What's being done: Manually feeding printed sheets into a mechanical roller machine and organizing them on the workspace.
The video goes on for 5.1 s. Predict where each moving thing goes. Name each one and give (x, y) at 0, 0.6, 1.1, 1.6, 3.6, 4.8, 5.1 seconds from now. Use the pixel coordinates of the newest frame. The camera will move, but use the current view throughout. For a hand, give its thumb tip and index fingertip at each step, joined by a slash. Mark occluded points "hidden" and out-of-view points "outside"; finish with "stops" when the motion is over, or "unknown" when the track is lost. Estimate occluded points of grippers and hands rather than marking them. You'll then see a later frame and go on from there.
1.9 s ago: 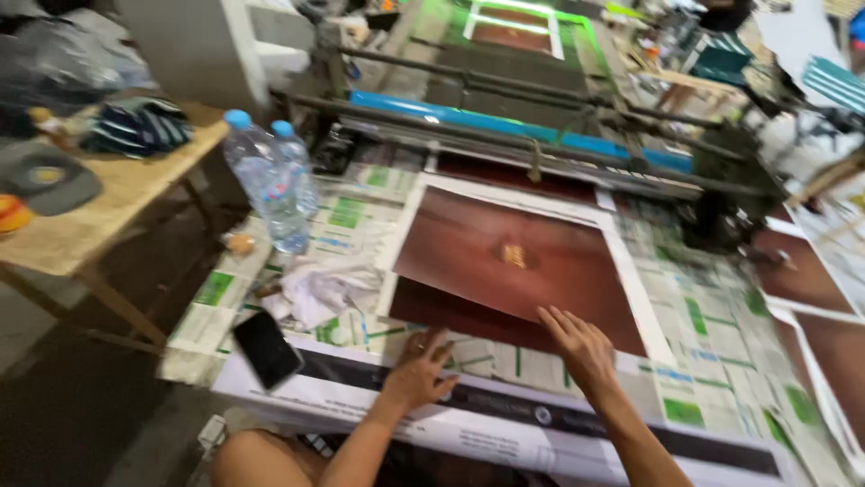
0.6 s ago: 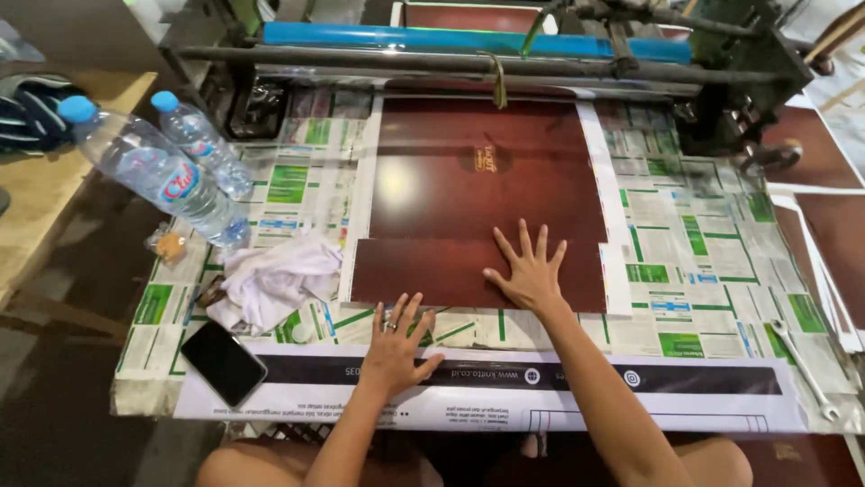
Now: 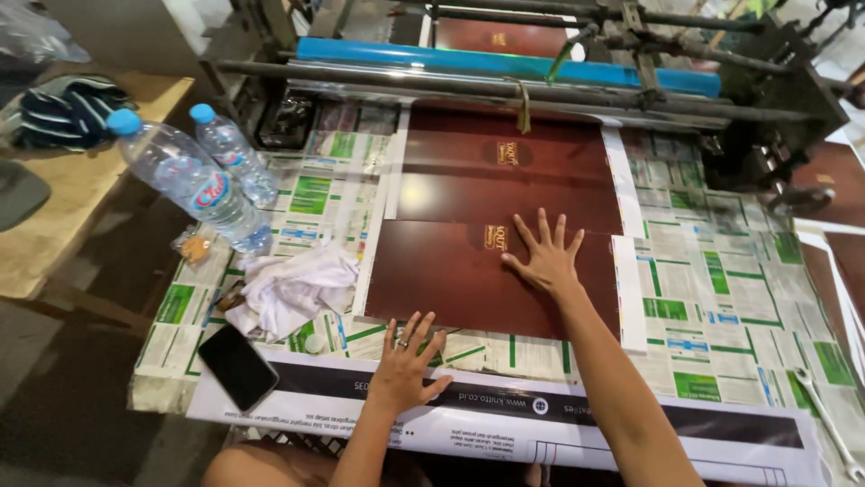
maroon printed sheet: (473, 273) (473, 273) (507, 232) (506, 207) (526, 193) stops
left hand: (451, 377)/(440, 333) (447, 375)/(439, 331) (446, 376)/(442, 332) (450, 374)/(441, 327) (319, 341)/(290, 299) outside outside
right hand: (501, 260)/(517, 217) (490, 332)/(484, 304) (526, 314)/(508, 289) (484, 319)/(500, 280) (251, 186)/(284, 128) unknown

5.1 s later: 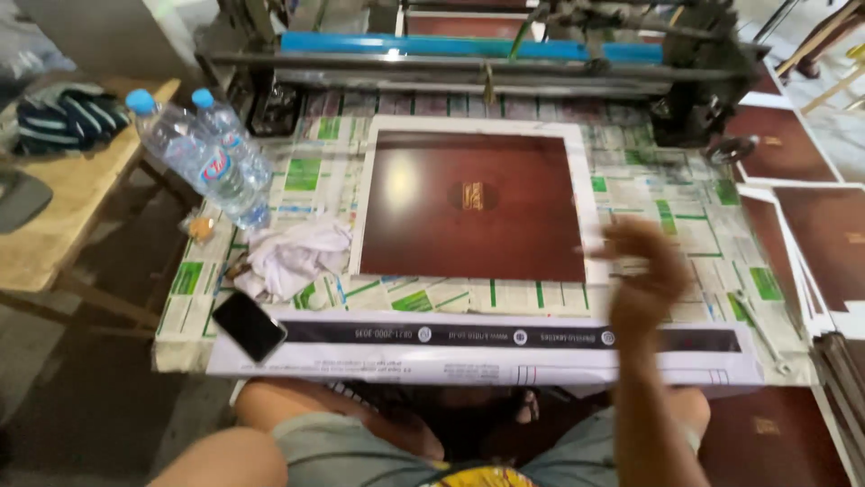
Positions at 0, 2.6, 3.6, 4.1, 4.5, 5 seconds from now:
maroon printed sheet: (472, 200) (484, 151) (491, 109) outside stops
maroon printed sheet: hidden (469, 222) (469, 222) (469, 222) (484, 200) (497, 187)
left hand: (315, 353)/(305, 327) (278, 183)/(238, 130) (417, 297)/(414, 272) (416, 307)/(418, 288) (422, 311)/(426, 292) (426, 317)/(424, 284)
right hand: (548, 278)/(561, 233) (484, 242)/(494, 210) (470, 254)/(485, 211) (482, 285)/(475, 253) (483, 281)/(477, 253) (511, 259)/(497, 240)

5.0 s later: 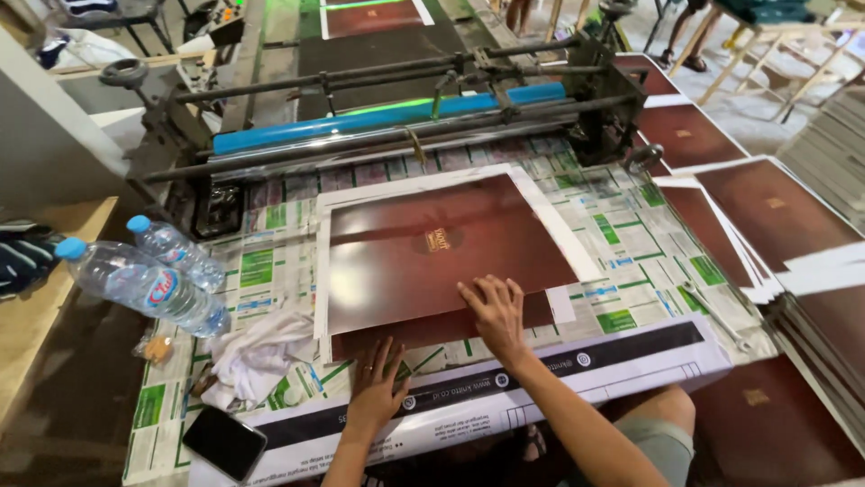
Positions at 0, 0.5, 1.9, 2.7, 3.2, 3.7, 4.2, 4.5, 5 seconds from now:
maroon printed sheet: (439, 246) (430, 220) (375, 81) stops
maroon printed sheet: (432, 329) (432, 329) (432, 329) (430, 244) (422, 212) (419, 190) (414, 173) (389, 76) (389, 76)
maroon printed sheet: hidden hidden hidden hidden (415, 271) (415, 271) (415, 271) (415, 271) (428, 234)
right hand: (477, 301)/(459, 287) (443, 322)/(445, 284) (459, 346)/(445, 312) (469, 320)/(458, 295) (451, 295)/(455, 259) (442, 275)/(449, 239) (433, 302)/(442, 259) (457, 337)/(445, 305) (473, 297)/(454, 280)

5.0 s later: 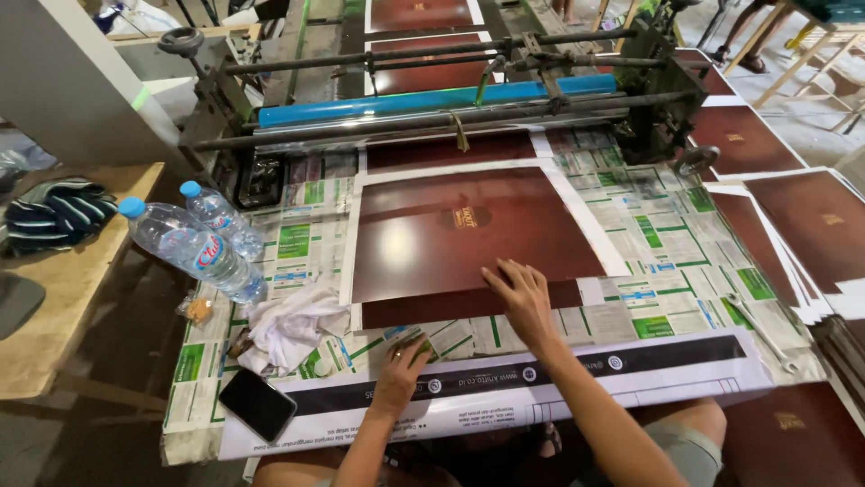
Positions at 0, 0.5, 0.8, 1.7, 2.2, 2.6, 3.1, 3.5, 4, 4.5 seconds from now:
maroon printed sheet: (466, 225) (460, 218) (459, 190) (455, 161) (412, 15) stops
maroon printed sheet: (453, 307) (453, 307) (453, 307) (453, 307) (468, 235) (466, 226) (462, 199) (451, 175) (449, 158) (419, 57)
left hand: (414, 366)/(426, 348) (427, 357)/(420, 333) (429, 358)/(420, 334) (425, 358)/(414, 335) (436, 367)/(427, 338) (437, 368)/(422, 331) (440, 370)/(424, 334) (442, 369)/(426, 333) (443, 367)/(426, 331) (441, 368)/(431, 338)
right hand: (499, 294)/(482, 275) (474, 324)/(478, 287) (473, 289)/(476, 255) (460, 318)/(464, 272) (484, 312)/(469, 281) (482, 315)/(474, 289) (466, 300)/(475, 263) (465, 273)/(474, 234) (460, 268)/(472, 228) (484, 320)/(480, 290)

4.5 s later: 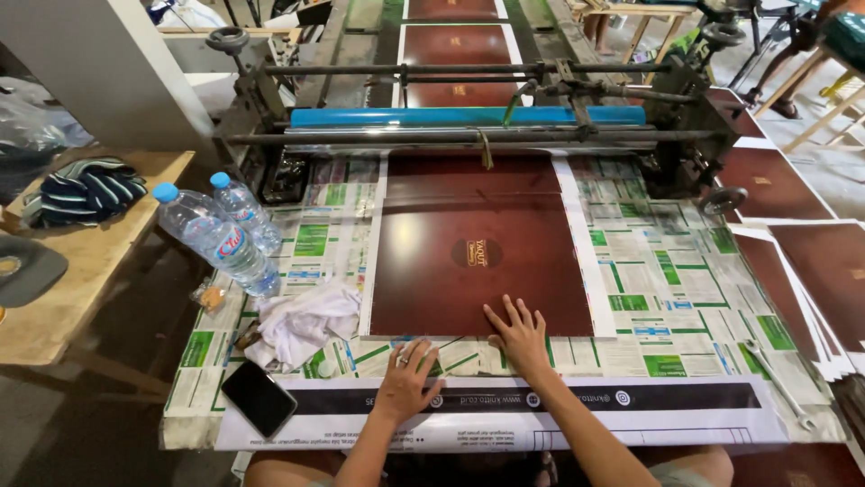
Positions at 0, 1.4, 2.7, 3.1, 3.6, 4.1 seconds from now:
maroon printed sheet: (476, 260) (469, 198) (451, 88) stops
maroon printed sheet: hidden (466, 276) (466, 276) (479, 250) (472, 238) (465, 192)
right hand: (488, 337)/(486, 306) (477, 297)/(487, 259) (487, 345)/(484, 308) (502, 307)/(489, 289) (477, 336)/(487, 300) (477, 284)/(487, 249)

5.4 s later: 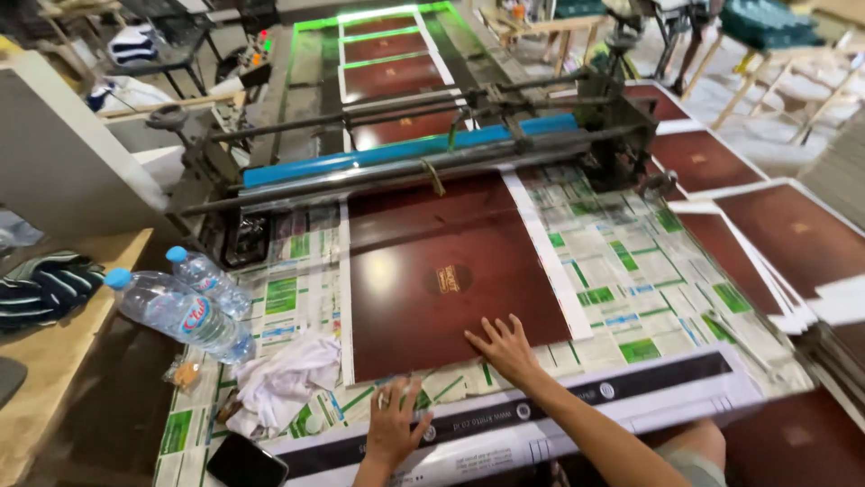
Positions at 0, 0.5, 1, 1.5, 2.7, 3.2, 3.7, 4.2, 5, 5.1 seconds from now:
maroon printed sheet: (449, 287) (456, 267) (454, 250) (451, 229) (410, 130) stops
maroon printed sheet: hidden (462, 333) (462, 333) (462, 333) (458, 276) (469, 272) (461, 249) (438, 220) (427, 204) (427, 204)
left hand: (431, 414)/(416, 378) (444, 403)/(423, 361) (444, 399)/(420, 358) (448, 406)/(424, 364) (429, 388)/(420, 366) (427, 405)/(421, 380) (439, 394)/(425, 363) stops
right hand: (478, 356)/(468, 327) (489, 333)/(479, 314) (470, 342)/(474, 305) (465, 307)/(468, 269) (475, 349)/(472, 314) (489, 330)/(479, 312) (468, 342)/(474, 306) (454, 300)/(460, 264) (474, 357)/(465, 323) (478, 355)/(464, 321)

